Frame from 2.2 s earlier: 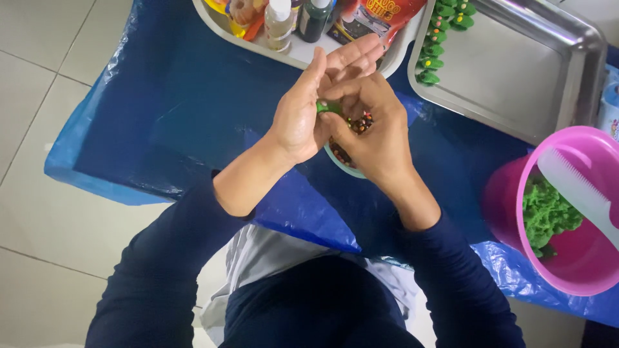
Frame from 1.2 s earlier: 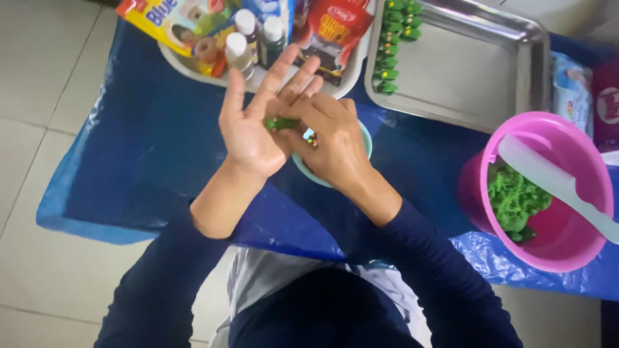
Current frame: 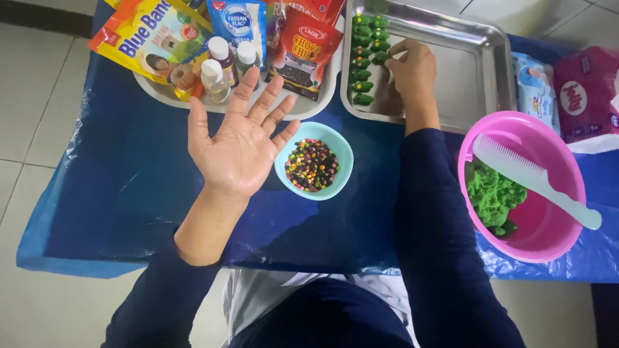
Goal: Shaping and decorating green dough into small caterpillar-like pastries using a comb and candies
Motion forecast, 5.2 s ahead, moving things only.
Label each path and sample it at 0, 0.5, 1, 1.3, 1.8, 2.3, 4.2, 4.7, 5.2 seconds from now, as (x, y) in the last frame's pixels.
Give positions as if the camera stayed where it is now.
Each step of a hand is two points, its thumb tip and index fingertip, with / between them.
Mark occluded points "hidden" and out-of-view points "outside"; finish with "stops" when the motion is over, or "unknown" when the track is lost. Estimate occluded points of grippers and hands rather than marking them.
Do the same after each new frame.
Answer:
green dough caterpillar pastry: hidden hidden hidden hidden hidden (534, 192) hidden (593, 152) hidden
left hand: (197, 100)/(257, 71) (196, 98)/(257, 71) (238, 105)/(270, 111) (457, 216)/(458, 219) (506, 237)/(492, 227) (495, 238)/(489, 217) (577, 82)/outside (570, 78)/outside (494, 114)/(551, 87)
right hand: (391, 63)/(391, 55) (425, 16)/(437, 15) outside (533, 201)/(527, 204) (516, 198)/(521, 185) (533, 194)/(532, 185) outside outside (512, 291)/(531, 136)

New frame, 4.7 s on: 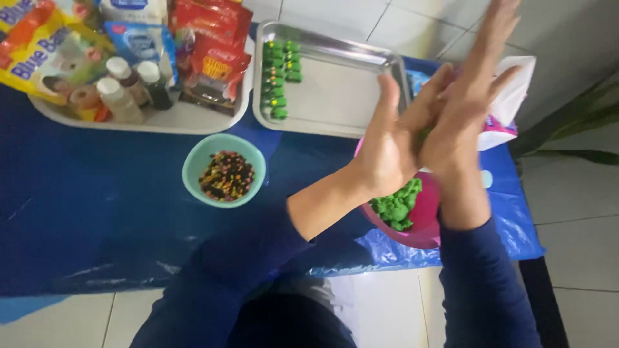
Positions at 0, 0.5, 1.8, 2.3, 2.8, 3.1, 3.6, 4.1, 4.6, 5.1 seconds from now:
green dough caterpillar pastry: (422, 138) hidden hidden hidden hidden (373, 112) (370, 119) (367, 124) (365, 129) (380, 140)
left hand: (381, 79)/(454, 61) (350, 113)/(383, 89) (303, 141)/(319, 97) (343, 118)/(352, 73) (326, 96)/(364, 61) (311, 70)/(391, 63) (317, 93)/(359, 66) (329, 75)/(375, 51) (353, 76)/(405, 78) (387, 94)/(423, 89)
right hand: (454, 91)/(474, 20) (353, 253)/(348, 122) (312, 220)/(274, 117) (342, 77)/(354, 37) (357, 51)/outside (432, 21)/outside (376, 54)/outside (363, 68)/outside (406, 123)/(397, 103) (384, 145)/(392, 133)

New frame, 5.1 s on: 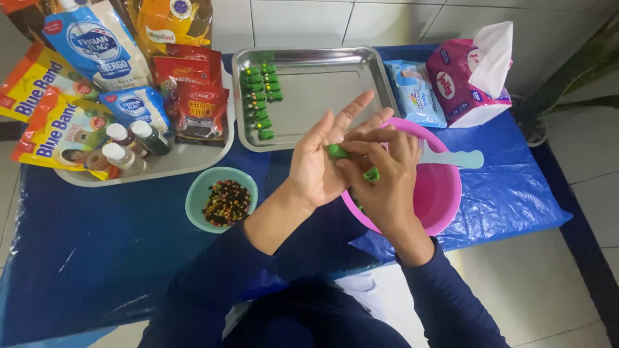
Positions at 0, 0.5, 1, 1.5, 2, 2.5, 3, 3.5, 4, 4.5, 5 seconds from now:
green dough caterpillar pastry: (338, 152) (363, 167) (385, 179) (374, 178) (364, 177) (334, 172) (301, 166) (302, 171) hidden hidden hidden
pale blue plastic comb: (430, 157) (430, 157) (430, 157) (413, 155) (360, 166) (331, 177) (304, 176) (310, 174) (319, 181) (293, 195) (300, 198)
left hand: (331, 111)/(371, 95) (310, 185)/(337, 122) (427, 110)/(415, 51) (343, 121)/(357, 98) (302, 142)/(340, 126) (279, 144)/(307, 146) (269, 152)/(279, 153) (264, 149)/(276, 155) (248, 154)/(270, 156) (249, 162)/(276, 158) (253, 166)/(276, 181)
right hand: (344, 155)/(346, 144) (379, 163)/(369, 99) (408, 154)/(389, 147) (410, 156)/(410, 148) (378, 179)/(382, 172) (345, 178)/(331, 163) (304, 172)/(289, 157) (289, 176)/(294, 154) (247, 163)/(243, 112) (255, 151)/(255, 101) (258, 144)/(262, 106)

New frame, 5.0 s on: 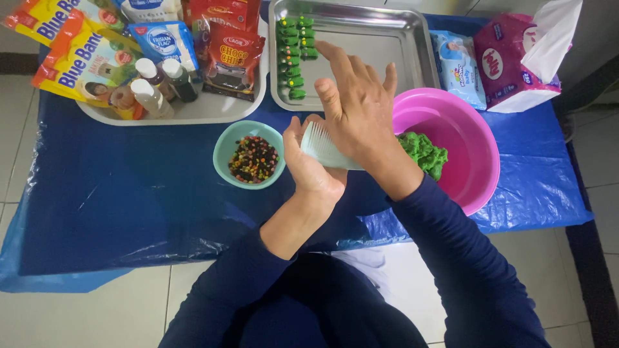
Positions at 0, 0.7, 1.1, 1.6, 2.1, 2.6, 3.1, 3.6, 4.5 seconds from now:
green dough caterpillar pastry: hidden (345, 122) (357, 126) (418, 122) (479, 125) (527, 126) (492, 143) (391, 158) (233, 156)
pale blue plastic comb: (343, 156) (351, 137) (357, 144) (398, 140) (432, 147) (433, 136) (455, 136) stops
left hand: (294, 118)/(318, 136) (289, 103)/(317, 111) (304, 105)/(336, 115) (363, 86)/(399, 105) (414, 88)/(449, 108) (399, 83)/(438, 97) (458, 116)/(463, 91) (382, 113)/(425, 96) (194, 118)/(233, 92)
right hand: (320, 85)/(318, 49) (338, 138)/(343, 114) (364, 129)/(359, 121) (432, 123)/(427, 113) (470, 138)/(482, 111) (518, 129)/(522, 114) (482, 147)/(493, 128) (395, 158)/(396, 150) (254, 159)/(254, 131)

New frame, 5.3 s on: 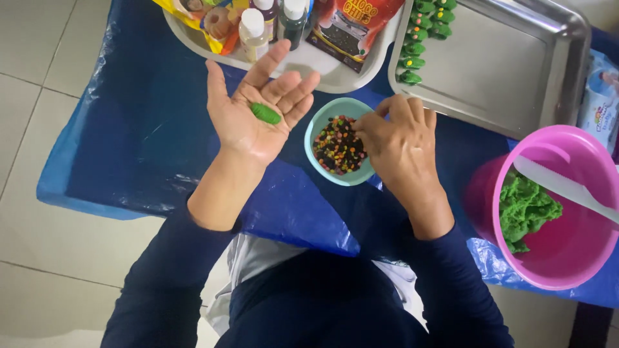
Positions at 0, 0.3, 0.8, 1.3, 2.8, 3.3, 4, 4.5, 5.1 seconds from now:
green dough caterpillar pastry: (266, 113) (275, 117) (285, 120) (281, 117) (280, 117) (285, 119) (278, 115) (288, 118) (282, 116)
small orange candy: hidden hidden hidden hidden hidden (292, 131) (273, 124) (281, 125) (275, 120)
left hand: (211, 65)/(286, 47) (221, 65)/(300, 51) (245, 63)/(318, 55) (245, 64)/(308, 51) (249, 66)/(306, 55) (247, 66)/(312, 54) (230, 71)/(299, 50) (248, 75)/(326, 59) (243, 68)/(308, 53)
right hand: (361, 129)/(360, 126) (354, 126)/(351, 129) (352, 132)/(354, 137) (350, 126)/(346, 132) (330, 139)/(333, 142) (306, 132)/(300, 129) (283, 130)/(286, 113) (291, 129)/(294, 114) (332, 127)/(326, 131)

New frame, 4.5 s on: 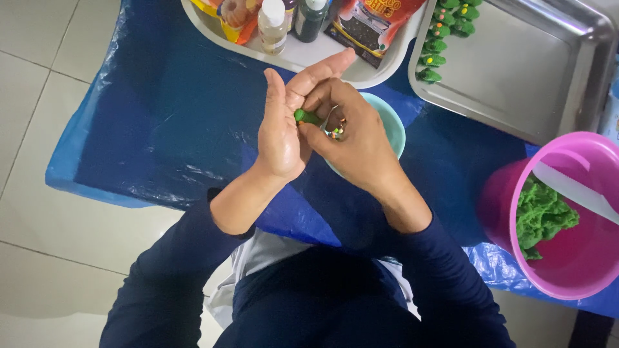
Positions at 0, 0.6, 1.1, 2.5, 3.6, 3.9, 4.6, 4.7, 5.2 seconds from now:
green dough caterpillar pastry: (307, 117) (298, 114) (300, 117) (317, 127) (316, 127) (311, 125) (527, 33) (513, 32) (461, 41)
small orange candy: (298, 124) (291, 118) (293, 120) (310, 131) (310, 132) (303, 130) (514, 38) (505, 36) hidden
small orange candy: hidden hidden hidden hidden hidden (309, 118) (524, 24) (511, 27) (461, 38)
left hand: (269, 71)/(349, 57) (262, 63)/(329, 50) (265, 65)/(333, 55) (292, 71)/(359, 66) (275, 74)/(351, 62) (263, 73)/(338, 50) (256, 73)/(334, 48) (255, 72)/(338, 48) (260, 62)/(342, 44)
right hand: (308, 128)/(312, 113) (348, 127)/(342, 130) (349, 130)/(345, 131) (363, 130)/(359, 130) (316, 130)/(319, 126) (315, 133)/(324, 109) (526, 50)/(536, 38) (519, 40)/(524, 33) (471, 42)/(473, 37)

